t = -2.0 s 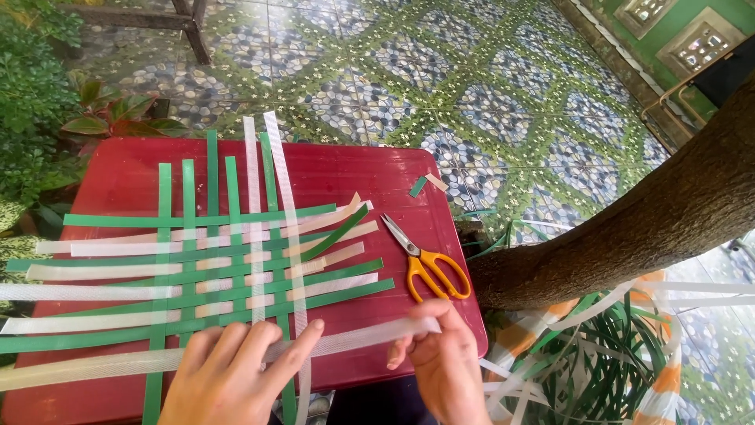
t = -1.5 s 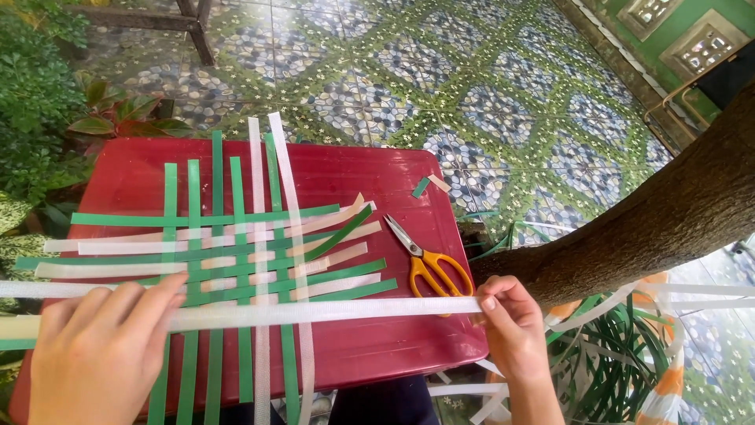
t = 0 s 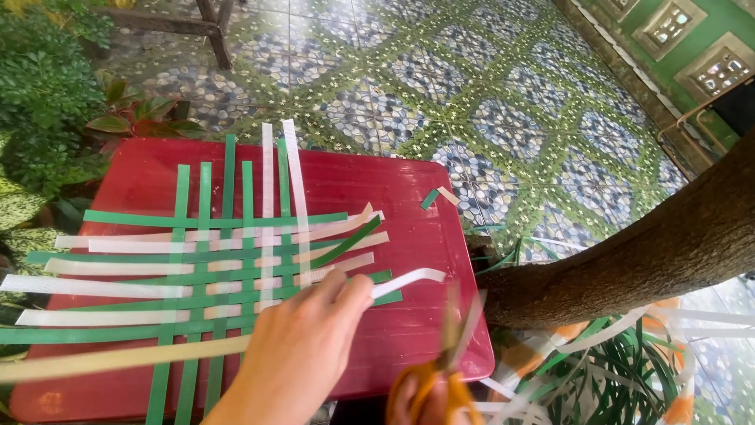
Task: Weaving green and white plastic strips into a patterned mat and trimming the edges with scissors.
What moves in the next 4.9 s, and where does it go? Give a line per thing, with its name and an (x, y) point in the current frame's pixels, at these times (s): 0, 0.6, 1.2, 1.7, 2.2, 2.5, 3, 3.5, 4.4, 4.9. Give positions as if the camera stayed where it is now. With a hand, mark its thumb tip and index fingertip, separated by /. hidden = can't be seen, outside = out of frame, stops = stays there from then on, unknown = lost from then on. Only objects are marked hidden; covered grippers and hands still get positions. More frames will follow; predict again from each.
orange-handled scissors: (444, 373) (424, 371) (450, 376) (458, 378) (508, 366) (536, 359) (492, 299) (432, 269) stops
long white plastic strip: (195, 349) (258, 317) (279, 313) (291, 316) (230, 314) (239, 327) (221, 286) (198, 285) (520, 300) (491, 291)
green and white woven mat: (224, 277) (224, 277) (224, 277) (224, 277) (224, 277) (224, 277) (224, 277) (224, 277) (227, 252) (207, 260)
left hand: (359, 301)/(355, 299) (419, 319)/(401, 336) (436, 318)/(421, 331) (445, 322)/(424, 342) (447, 375)/(439, 357) (387, 362)/(389, 344) (193, 295)/(250, 267) (183, 299)/(227, 261) (279, 346)/(278, 289) (273, 318)/(257, 281)
right hand: (451, 376)/(432, 369) (439, 385)/(400, 389) (433, 384)/(430, 401) (453, 386)/(438, 411) (463, 386)/(444, 373) (485, 360)/(477, 384) (474, 306)/(479, 330) (430, 288)/(449, 280) (533, 285)/(515, 268) (499, 288)/(492, 258)

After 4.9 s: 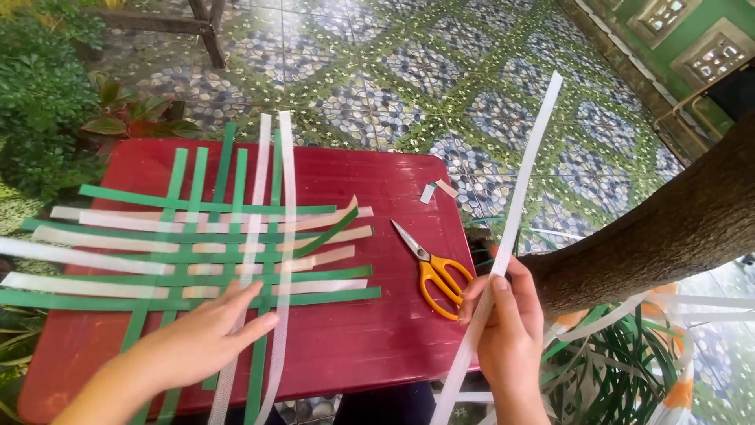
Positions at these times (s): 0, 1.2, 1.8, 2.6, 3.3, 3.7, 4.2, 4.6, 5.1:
long white plastic strip: (492, 283) (453, 284) (392, 286) (368, 295) (352, 292) (381, 233) (419, 246) (364, 278) (379, 272)
green and white woven mat: (210, 260) (233, 273) (243, 306) (249, 314) (253, 315) (248, 317) stops
left hand: (277, 315)/(260, 279) (260, 323)/(267, 277) (292, 305)/(284, 276) (284, 245)/(278, 229) (284, 245)/(280, 235) (297, 258)/(291, 250) (300, 257)/(290, 252) (306, 252)/(294, 248) (298, 249)/(296, 247)
right hand: (500, 280)/(492, 251) (456, 289)/(448, 273) (390, 270)/(386, 243) (367, 291)/(362, 262) (345, 283)/(337, 254) (391, 246)/(383, 240) (402, 235)/(396, 230) (360, 273)/(356, 274) (376, 265)/(373, 261)

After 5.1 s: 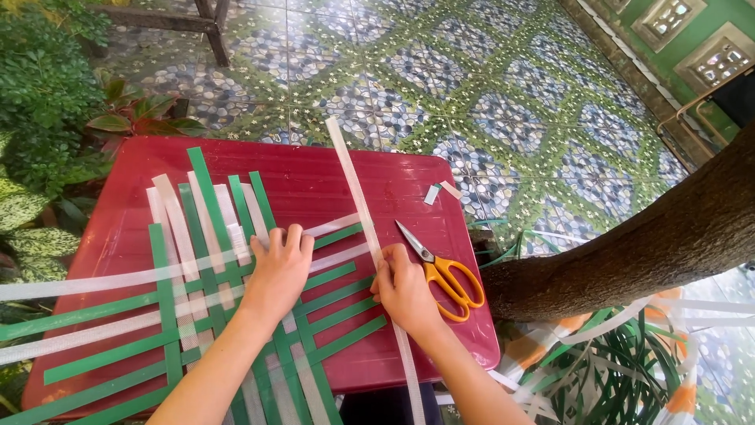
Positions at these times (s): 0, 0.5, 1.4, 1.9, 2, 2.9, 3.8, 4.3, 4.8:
long white plastic strip: (383, 274) (388, 273) (375, 282) (371, 281) (375, 276) (378, 268) (358, 284) (375, 289) (375, 260)
left hand: (303, 249)/(300, 248) (301, 251)/(298, 247) (294, 271)/(301, 256) (316, 295)/(309, 283) (317, 294)/(310, 283) (313, 289)/(308, 282) (318, 314)/(309, 271) (322, 307)/(299, 248) (321, 306)/(329, 280)
right hand: (381, 266)/(377, 263) (389, 256)/(383, 253) (368, 290)/(366, 268) (368, 285)/(363, 268) (373, 282)/(370, 268) (378, 274)/(373, 262) (366, 297)/(354, 276) (401, 312)/(408, 296) (426, 268)/(416, 267)

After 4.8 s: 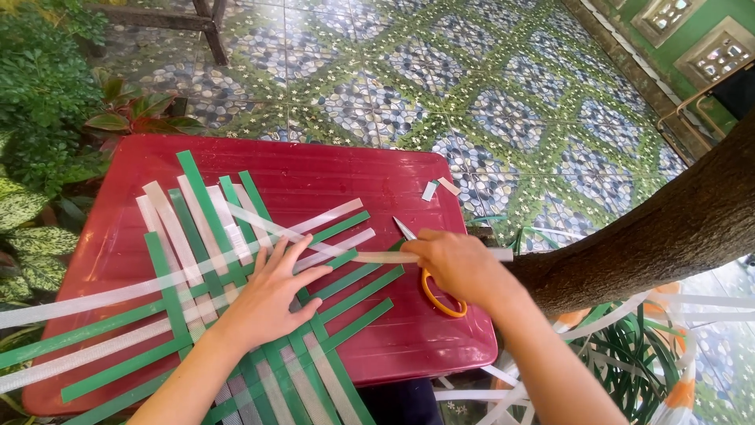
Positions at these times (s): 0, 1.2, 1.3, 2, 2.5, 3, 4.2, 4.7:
long white plastic strip: (372, 257) (368, 236) (368, 234) (370, 243) (370, 241) (367, 259) (365, 250) (364, 267)
left hand: (318, 303)/(327, 277) (316, 305)/(325, 272) (316, 306)/(321, 270) (325, 277)/(313, 266) (322, 280)/(313, 266) (330, 272)/(313, 265) (340, 265)/(328, 256) (340, 264)/(321, 253)
right hand: (422, 265)/(413, 264) (416, 228)/(405, 227) (409, 230)/(404, 225) (407, 231)/(416, 242) (410, 246)/(413, 242) (406, 265)/(410, 267) (407, 241)/(409, 245) (399, 264)/(406, 263)

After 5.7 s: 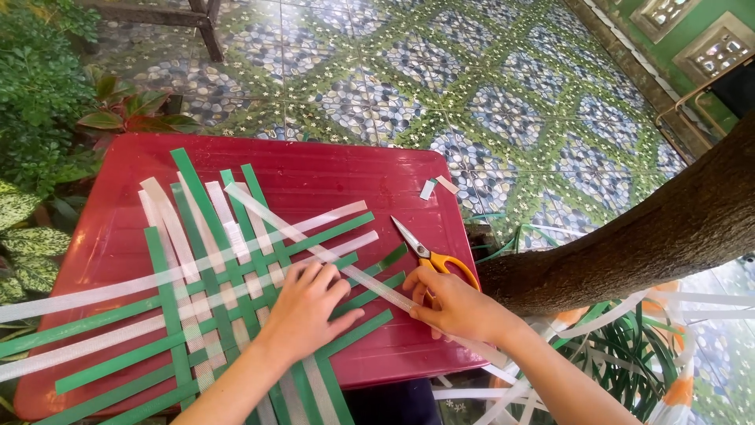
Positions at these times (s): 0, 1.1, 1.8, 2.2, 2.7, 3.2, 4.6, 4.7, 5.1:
long white plastic strip: (372, 283) (373, 265) (369, 282) (370, 287) (364, 281) (334, 291) (325, 289) stops
left hand: (362, 314)/(345, 295) (355, 313)/(341, 296) (365, 306)/(346, 289) (337, 327)/(295, 249) (346, 317)/(303, 243) (346, 317)/(301, 239) (318, 343)/(299, 255) (317, 342)/(299, 256) (313, 338)/(304, 250)
right hand: (410, 310)/(406, 300) (425, 279)/(413, 277) (414, 308)/(403, 301) (409, 320)/(398, 309) (403, 322)/(397, 317) (357, 344)/(355, 333) (335, 318)/(330, 264) (335, 317)/(329, 264) (328, 314)/(317, 260)

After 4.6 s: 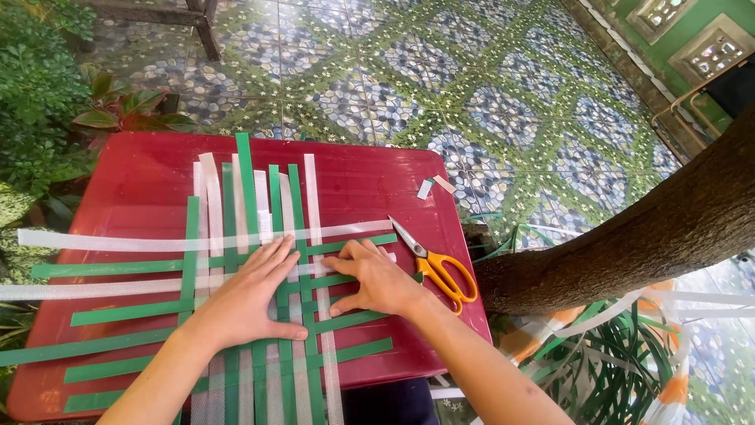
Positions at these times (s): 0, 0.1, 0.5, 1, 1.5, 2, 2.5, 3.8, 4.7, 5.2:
left hand: (315, 344)/(295, 255) (313, 343)/(296, 257) (310, 338)/(301, 250) (309, 339)/(300, 249) (311, 335)/(301, 248) (312, 336)/(300, 248) (311, 336)/(300, 248) (315, 336)/(302, 251) (316, 337)/(305, 254) (248, 363)/(225, 288)
right hand: (332, 318)/(327, 264) (332, 317)/(326, 265) (325, 315)/(313, 260) (323, 315)/(311, 258) (315, 351)/(317, 291) (317, 369)/(329, 303) (315, 365)/(328, 312) (298, 282)/(315, 238) (289, 257)/(309, 214) (338, 324)/(337, 286)

